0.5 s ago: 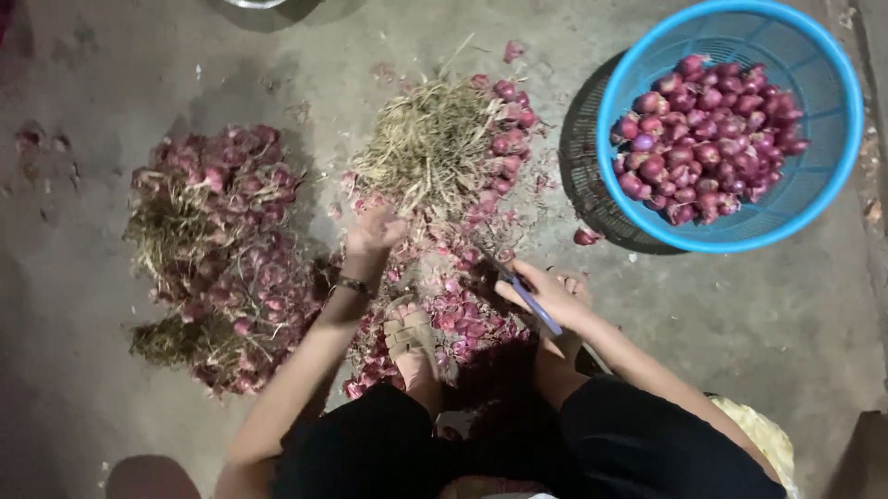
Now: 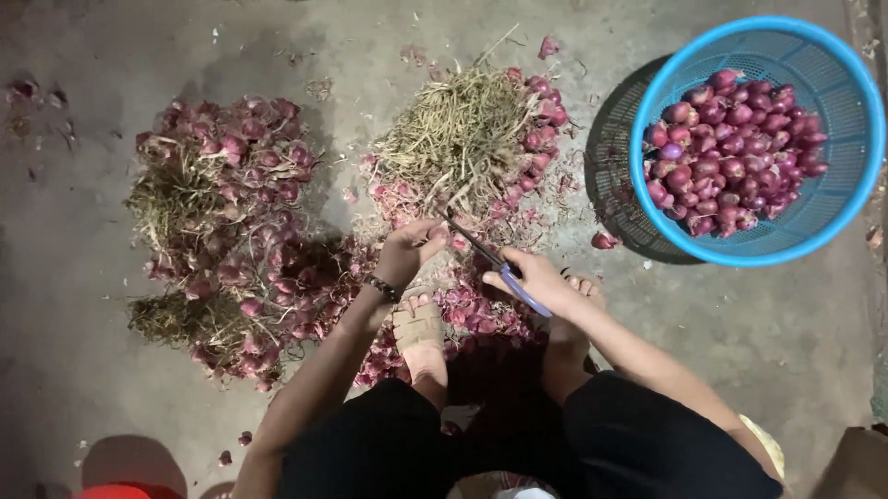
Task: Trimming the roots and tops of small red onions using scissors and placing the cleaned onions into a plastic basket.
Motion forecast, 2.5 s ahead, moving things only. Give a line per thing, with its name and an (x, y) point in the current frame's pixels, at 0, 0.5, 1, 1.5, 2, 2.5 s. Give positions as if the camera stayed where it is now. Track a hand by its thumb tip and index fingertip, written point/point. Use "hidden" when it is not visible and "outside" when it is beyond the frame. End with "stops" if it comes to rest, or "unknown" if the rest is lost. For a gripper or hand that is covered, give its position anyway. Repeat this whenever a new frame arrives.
purple-handled scissors: (498, 265) (493, 266) (507, 268) (503, 269) (522, 262) (543, 234)
small red onion: (437, 233) (444, 237) (452, 235) (451, 244) (462, 246) (501, 261)
left hand: (447, 240)/(440, 221) (434, 244)/(434, 233) (443, 244)/(446, 221) (445, 245)/(442, 231) (472, 256)/(463, 229) (490, 273)/(496, 251)
right hand: (488, 279)/(500, 270) (493, 296)/(502, 255) (496, 293)/(507, 267) (496, 293)/(507, 266) (499, 279)/(512, 261) (509, 267)/(521, 231)

